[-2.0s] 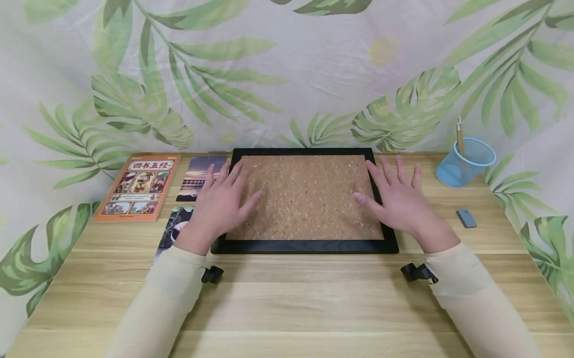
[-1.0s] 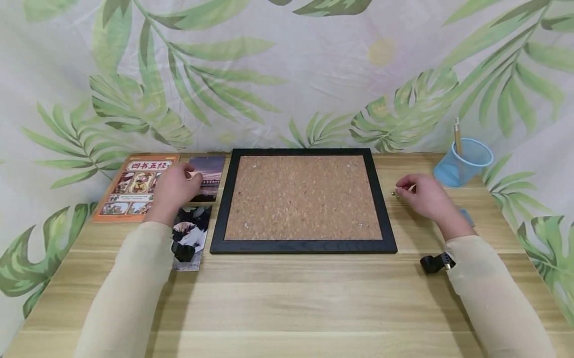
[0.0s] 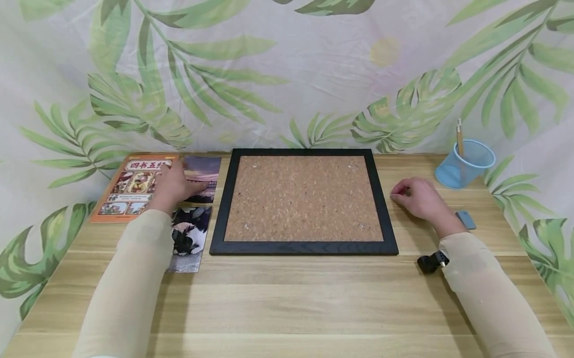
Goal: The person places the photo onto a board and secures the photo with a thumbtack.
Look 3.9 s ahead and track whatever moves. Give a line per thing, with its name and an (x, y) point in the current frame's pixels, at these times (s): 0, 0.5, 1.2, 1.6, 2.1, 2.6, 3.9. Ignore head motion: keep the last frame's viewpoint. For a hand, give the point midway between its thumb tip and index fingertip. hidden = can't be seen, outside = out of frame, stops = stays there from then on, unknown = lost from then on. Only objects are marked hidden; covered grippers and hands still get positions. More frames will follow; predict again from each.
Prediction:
sunset pier photo: (199, 179) (190, 177) (236, 188) (261, 193) (271, 195) (274, 195) (276, 196)
small metal thumbtack: (392, 196) (390, 194) (378, 184) (358, 183) (326, 180) (307, 178) (276, 174)
left hand: (187, 173) (174, 165) (219, 178) (242, 180) (254, 183) (256, 185) (258, 187)
right hand: (380, 195) (378, 193) (367, 185) (347, 183) (316, 182) (297, 179) (266, 172)

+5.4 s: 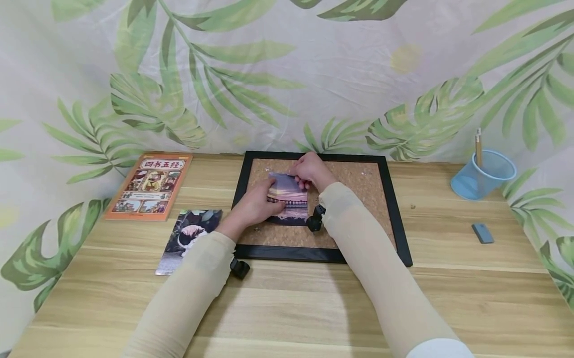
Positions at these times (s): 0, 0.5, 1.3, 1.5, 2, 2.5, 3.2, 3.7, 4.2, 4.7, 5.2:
black and white cat photo: (187, 238) (187, 238) (187, 238) (187, 238) (187, 238) (187, 238) (205, 248) (203, 249) (199, 244) (199, 238) (218, 233)
left hand: (270, 190) (270, 189) (262, 194) (257, 192) (234, 198) (210, 209) (185, 226) (181, 229) (174, 219) (168, 209) (182, 203)
right hand: (280, 173) (280, 174) (288, 175) (292, 177) (317, 183) (349, 188) (385, 195) (399, 198) (403, 204) stops

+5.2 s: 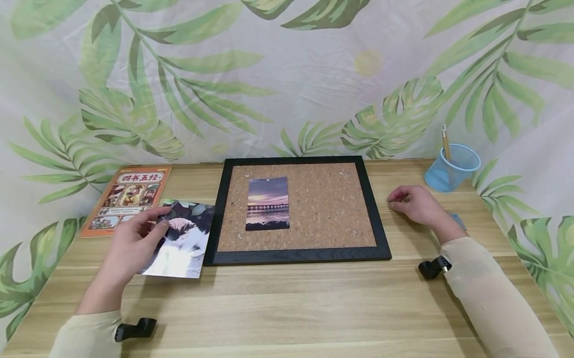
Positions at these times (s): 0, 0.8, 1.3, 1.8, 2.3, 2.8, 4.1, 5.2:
black and white cat photo: (178, 239) (216, 229) (241, 221) (270, 211) (297, 203) (315, 198) (329, 200) (326, 199)
small metal thumbtack: (389, 203) (387, 202) (389, 200) (388, 201) (387, 202) (384, 203) (371, 202) (336, 180)
left hand: (161, 214) (195, 207) (217, 205) (243, 201) (269, 195) (290, 188) (306, 191) (306, 191)
right hand: (377, 203) (376, 202) (377, 200) (376, 201) (376, 203) (373, 205) (361, 202) (326, 181)

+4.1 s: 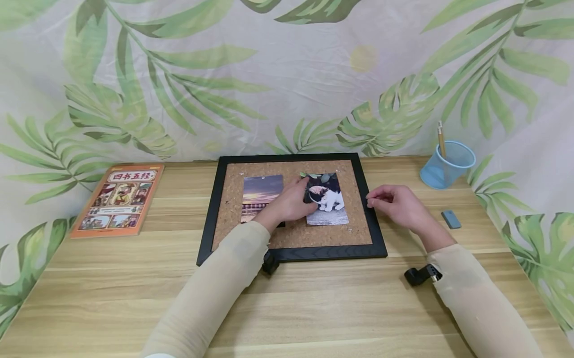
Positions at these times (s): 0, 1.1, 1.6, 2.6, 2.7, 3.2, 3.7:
small metal thumbtack: (367, 200) (332, 178) (322, 176) stops
right hand: (357, 200) (322, 179) (311, 175) stops

